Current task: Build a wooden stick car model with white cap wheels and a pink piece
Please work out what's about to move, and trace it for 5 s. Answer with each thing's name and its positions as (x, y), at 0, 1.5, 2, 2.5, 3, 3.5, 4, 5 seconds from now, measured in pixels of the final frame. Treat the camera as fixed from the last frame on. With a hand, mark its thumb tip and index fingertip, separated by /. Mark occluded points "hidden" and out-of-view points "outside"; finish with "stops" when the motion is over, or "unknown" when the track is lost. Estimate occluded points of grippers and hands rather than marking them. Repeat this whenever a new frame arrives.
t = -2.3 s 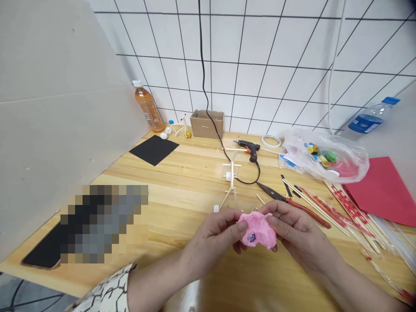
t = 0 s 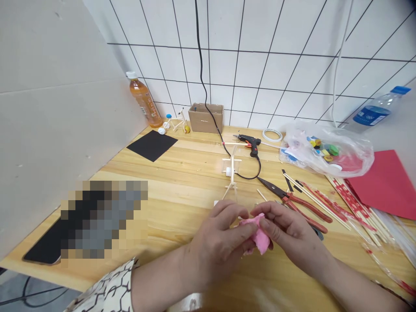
large pink clay lump: (258, 234) (259, 235) (255, 230) (254, 224) (255, 229) (256, 226) (257, 228) (257, 233)
left hand: (254, 234)/(262, 231) (255, 242)/(259, 246) (250, 236)/(259, 242) (256, 237)/(259, 232) (247, 238)/(253, 241) (253, 237)/(256, 223) (251, 239)/(256, 233) (241, 241)/(248, 250)
right hand: (257, 219)/(251, 219) (255, 217)/(250, 218) (255, 232)/(243, 215) (254, 233)/(249, 215) (258, 236)/(255, 229) (262, 236)/(260, 229) (264, 244)/(263, 236) (263, 239)/(259, 226)

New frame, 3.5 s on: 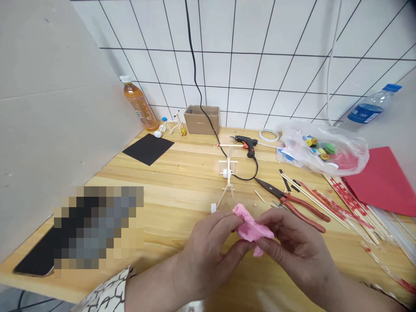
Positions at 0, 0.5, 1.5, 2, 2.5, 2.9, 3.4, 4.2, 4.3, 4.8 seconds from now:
large pink clay lump: (252, 229) (253, 231) (252, 236) (250, 230) (252, 233) (254, 224) (253, 229) (263, 238) (262, 233) (256, 234)
small pink clay piece: hidden hidden hidden hidden hidden hidden hidden hidden (233, 225) (230, 237)
left hand: (249, 240)/(251, 226) (247, 242)/(252, 236) (237, 245)/(243, 254) (243, 253)/(251, 270) (246, 258)/(258, 256) (250, 245)/(265, 241) (245, 250)/(251, 265) (245, 224)/(250, 221) (248, 229)/(252, 228) (252, 245)/(244, 238)
right hand: (258, 239)/(256, 232) (261, 247)/(259, 239) (259, 242)/(255, 229) (247, 233)/(244, 234) (251, 227)/(247, 227) (253, 228)/(246, 224) (251, 234)/(247, 232) (270, 245)/(261, 230) (265, 236)/(259, 228) (257, 255)/(245, 217)

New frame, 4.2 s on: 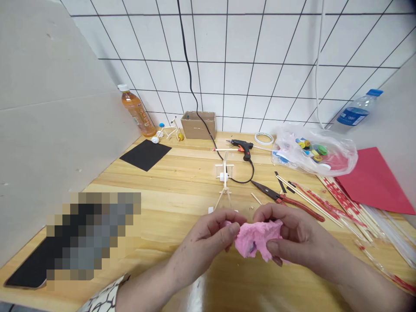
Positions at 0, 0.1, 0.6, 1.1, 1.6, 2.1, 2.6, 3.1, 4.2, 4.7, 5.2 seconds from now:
large pink clay lump: (258, 238) (257, 234) (251, 235) (321, 155) (309, 154) stops
small pink clay piece: hidden (228, 227) (227, 239) (242, 229) (246, 243) (255, 259) (248, 245) (252, 251) (252, 251) (251, 239) (251, 245)
left hand: (239, 226)/(245, 223) (243, 230)/(248, 230) (248, 246)/(240, 240) (249, 237)/(251, 222) (256, 249)/(255, 245) (259, 246)/(258, 231) (256, 250)/(256, 240) (253, 242)/(253, 266) (255, 243)/(251, 261) (256, 243)/(251, 247) (253, 241)/(246, 255)
right hand: (264, 245)/(256, 231) (260, 237)/(254, 229) (253, 256)/(240, 218) (315, 153)/(314, 151) (307, 149)/(307, 152) (260, 263)/(257, 266) (258, 254)/(254, 258) (253, 257)/(250, 254) (252, 253)/(249, 253) (254, 240)/(253, 242) (250, 244)/(251, 248)

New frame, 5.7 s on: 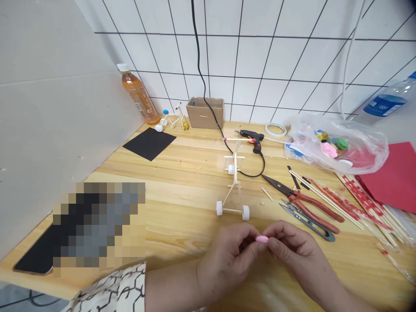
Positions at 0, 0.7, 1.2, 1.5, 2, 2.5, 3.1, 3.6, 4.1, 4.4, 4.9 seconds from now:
small pink clay piece: (262, 239) (264, 241) (263, 241) (263, 240) (262, 244) (263, 240) (266, 242) (262, 241) (262, 243) (262, 250) (263, 246)
left hand: (266, 243)/(263, 254) (270, 249)/(281, 242) (271, 259)/(271, 242) (266, 249)/(269, 242) (266, 253)/(272, 241) (264, 247)/(270, 241) (264, 247)/(273, 239) (267, 247)/(271, 243) (267, 250)/(271, 241) (267, 255)/(270, 248) (267, 252)/(272, 247)
right hand: (265, 240)/(263, 244) (269, 233)/(264, 241) (263, 239)/(259, 248) (269, 234)/(260, 245) (264, 242)/(260, 250) (265, 237)/(262, 249) (266, 238)/(262, 245) (269, 236)/(265, 253) (262, 240)/(261, 250) (261, 247)/(261, 255) (262, 246)/(261, 253)

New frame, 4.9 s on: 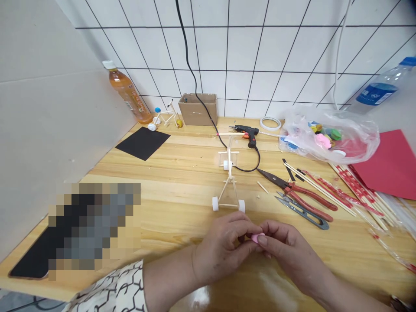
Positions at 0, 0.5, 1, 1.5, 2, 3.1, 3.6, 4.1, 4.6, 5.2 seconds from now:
small pink clay piece: (257, 237) (259, 233) (259, 233) (257, 231) (256, 237) (258, 232) (260, 233) (259, 232) (259, 233) (259, 228)
left hand: (262, 243)/(266, 238) (264, 241)/(267, 234) (267, 240)/(265, 236) (263, 238)/(264, 231) (262, 243)/(267, 234) (264, 239)/(265, 234) (264, 233)/(271, 229) (264, 232)/(266, 235) (265, 234)/(269, 235) (264, 234)/(260, 229)
right hand: (256, 238)/(256, 245) (266, 227)/(265, 241) (268, 233)/(260, 238) (271, 228)/(259, 234) (256, 235)/(255, 241) (258, 230)/(258, 242) (260, 230)/(260, 240) (265, 228)/(258, 236) (266, 227)/(261, 238) (262, 232)/(257, 235)

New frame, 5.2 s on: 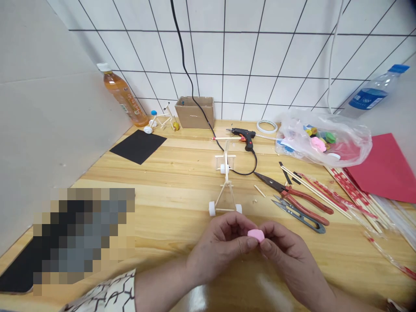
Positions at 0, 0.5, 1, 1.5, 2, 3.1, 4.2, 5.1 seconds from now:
small pink clay piece: (256, 235) (258, 237) (260, 242) (257, 243) (255, 241) (255, 242) stops
left hand: (261, 242)/(257, 236) (263, 242)/(261, 236) (263, 246)/(267, 241) (262, 248)/(265, 242) (260, 248)/(265, 242) (260, 249)/(264, 239) (261, 250)/(264, 240) (263, 252)/(265, 243)
right hand: (259, 239)/(255, 241) (268, 233)/(260, 243) (268, 230)/(266, 246) (255, 242)/(256, 247) (255, 241)/(255, 246) (255, 240)/(254, 248) (261, 235)/(261, 252) (257, 242)/(258, 251)

